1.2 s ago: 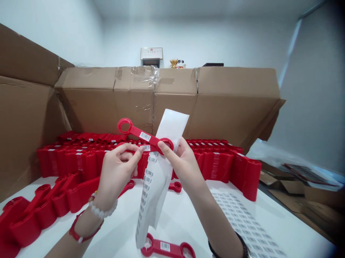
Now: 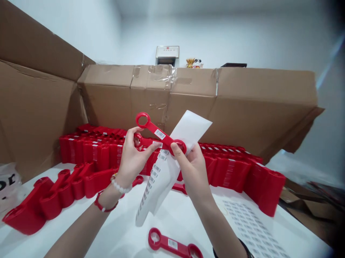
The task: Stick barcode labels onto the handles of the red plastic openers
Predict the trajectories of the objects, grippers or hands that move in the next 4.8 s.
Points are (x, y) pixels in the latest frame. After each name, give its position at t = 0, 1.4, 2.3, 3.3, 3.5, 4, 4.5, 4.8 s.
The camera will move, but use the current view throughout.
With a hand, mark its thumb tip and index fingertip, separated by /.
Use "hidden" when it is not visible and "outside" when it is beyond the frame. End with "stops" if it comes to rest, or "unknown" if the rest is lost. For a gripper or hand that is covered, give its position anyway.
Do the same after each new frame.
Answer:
bunch of red plastic openers: (161, 139) (161, 142) (178, 135) (168, 138) (168, 139) (168, 137) (174, 134) (166, 136)
white barcode label sheet: (166, 167) (171, 180) (179, 164) (171, 168) (171, 168) (172, 166) (174, 164) (168, 165)
small barcode sticker: hidden hidden (173, 165) (160, 148) (161, 148) (160, 148) (166, 144) (158, 147)
left hand: (158, 142)/(143, 129) (149, 139)/(146, 134) (172, 164)/(169, 167) (158, 147)/(154, 150) (157, 147)/(154, 150) (161, 146)/(152, 155) (144, 138)/(125, 136) (155, 143)/(144, 133)
right hand: (173, 142)/(176, 140) (177, 141)/(173, 138) (190, 138)/(191, 136) (182, 143)/(183, 138) (182, 143)/(182, 139) (183, 143)/(185, 139) (190, 141)/(191, 138) (182, 145)/(185, 139)

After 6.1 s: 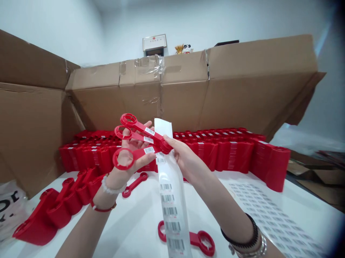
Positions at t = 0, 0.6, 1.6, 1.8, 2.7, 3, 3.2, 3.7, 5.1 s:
bunch of red plastic openers: (146, 140) (144, 136) (145, 139) (144, 142) (157, 149) (162, 154) (159, 157) (177, 212) (164, 198)
white barcode label sheet: (171, 183) (169, 181) (174, 189) (172, 188) (177, 182) (184, 179) (200, 173) (254, 159) (241, 160)
labeled red plastic openers: (191, 239) (191, 239) (191, 239) (191, 239) (191, 239) (191, 239) (191, 239) (191, 239) (166, 202)
small barcode sticker: (149, 150) (147, 142) hidden hidden hidden hidden hidden hidden hidden
left hand: (155, 153)/(143, 123) (142, 137)/(137, 124) (141, 138)/(134, 128) (141, 139)/(135, 128) (152, 154)/(156, 156) (160, 158)/(156, 161) (158, 160)/(154, 163) (174, 217)/(170, 210) (166, 203)/(161, 199)
right hand: (163, 134)/(152, 136) (163, 136)/(153, 141) (162, 137)/(156, 145) (160, 139)/(152, 146) (160, 145)/(163, 143) (172, 137)/(171, 141) (189, 129)/(185, 134) (271, 111)/(251, 117) (253, 111)/(232, 121)

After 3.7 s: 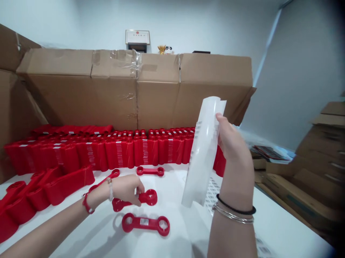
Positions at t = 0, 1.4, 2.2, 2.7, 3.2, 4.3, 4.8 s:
bunch of red plastic openers: (137, 199) (132, 189) (127, 181) stops
white barcode label sheet: (204, 150) (194, 151) (193, 155) (191, 158) stops
labeled red plastic openers: (146, 224) (132, 192) (127, 185) stops
bunch of red plastic openers: (103, 182) (103, 182) (106, 180) (107, 180) (107, 180) (118, 186) (107, 181)
left hand: (139, 204)/(136, 199) (136, 193)/(131, 191) (108, 183)/(108, 179) unknown
right hand: (216, 112)/(205, 116) (204, 111)/(192, 119) unknown

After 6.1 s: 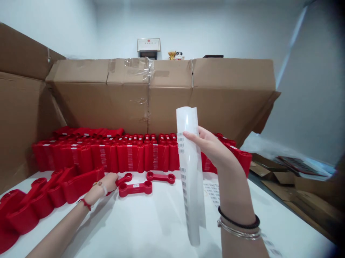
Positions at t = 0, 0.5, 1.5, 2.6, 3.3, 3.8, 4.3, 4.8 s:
white barcode label sheet: (190, 173) (191, 168) (185, 170) (162, 164) (153, 164) (164, 168) (163, 162) (160, 170)
bunch of red plastic openers: (118, 183) (117, 181) (108, 174) (132, 149) (134, 147) (144, 130) (145, 124) (146, 124)
left hand: (120, 185)/(116, 185) (120, 185)/(117, 183) (109, 176)/(110, 170) (133, 152)/(141, 145) (130, 152)/(138, 146) (141, 157)/(145, 147) (154, 141)/(154, 139) (152, 145)/(153, 145)
right hand: (182, 130)/(180, 130) (182, 130)/(182, 131) (175, 133)/(171, 128) (156, 137)/(152, 136) (141, 140)/(141, 146) (161, 124)/(161, 132) (161, 127)/(165, 135) (163, 122)/(165, 131)

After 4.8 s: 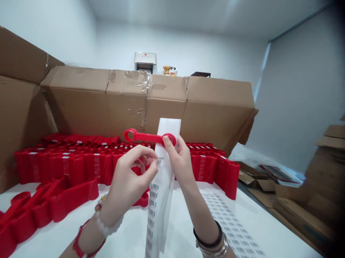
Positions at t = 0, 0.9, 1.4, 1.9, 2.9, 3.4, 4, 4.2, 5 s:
white barcode label sheet: (162, 184) (159, 189) (159, 190) (154, 192) (146, 190) (155, 191) (154, 193) (151, 190) (157, 189)
bunch of red plastic openers: (149, 138) (142, 144) (143, 144) (139, 141) (130, 145) (133, 142) (131, 146) (132, 144) (138, 142)
small barcode sticker: (158, 162) (141, 144) (142, 145) (137, 141) (130, 144) (135, 142) (133, 142) (133, 140) (138, 137)
small barcode sticker: hidden (129, 175) (132, 171) (122, 157) (106, 127) (99, 115) (97, 129) (100, 130) (133, 147)
left hand: (155, 160)/(157, 160) (138, 142)/(136, 147) (138, 144)/(136, 147) (127, 136)/(110, 137) (131, 142)/(98, 127) (121, 143)/(89, 128) (120, 137)/(85, 128) (123, 136)/(90, 129) (131, 142)/(125, 144)
right hand: (165, 136)/(165, 144) (160, 140)/(157, 147) (158, 141)/(156, 149) (154, 141)/(153, 146) (149, 143)/(147, 148) (154, 140)/(149, 144) (146, 145)/(144, 149) (145, 144)/(144, 149) (151, 142)/(149, 146)

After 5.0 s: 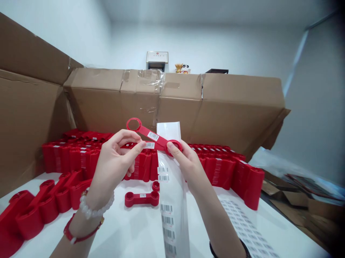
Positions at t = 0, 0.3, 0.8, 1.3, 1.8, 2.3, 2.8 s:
white barcode label sheet: (173, 190) (173, 190) (174, 189) (172, 184) (170, 191) (182, 192) (178, 195)
small barcode sticker: (153, 136) (153, 137) (153, 137) (157, 132) (152, 135) (160, 133) (157, 133)
small barcode sticker: (149, 145) (149, 148) (151, 146) (153, 141) (148, 143) (156, 142) hidden
left hand: (147, 140)/(141, 142) (147, 143)/(140, 143) (150, 142)/(142, 143) (145, 140)/(118, 127) (142, 136)/(132, 127) (142, 142)/(135, 125) (137, 135)/(121, 119)
right hand: (167, 141)/(164, 145) (167, 142)/(164, 147) (167, 142)/(164, 147) (172, 139)/(167, 143) (167, 142)/(164, 144) (177, 138)/(171, 144) (172, 139)/(166, 142)

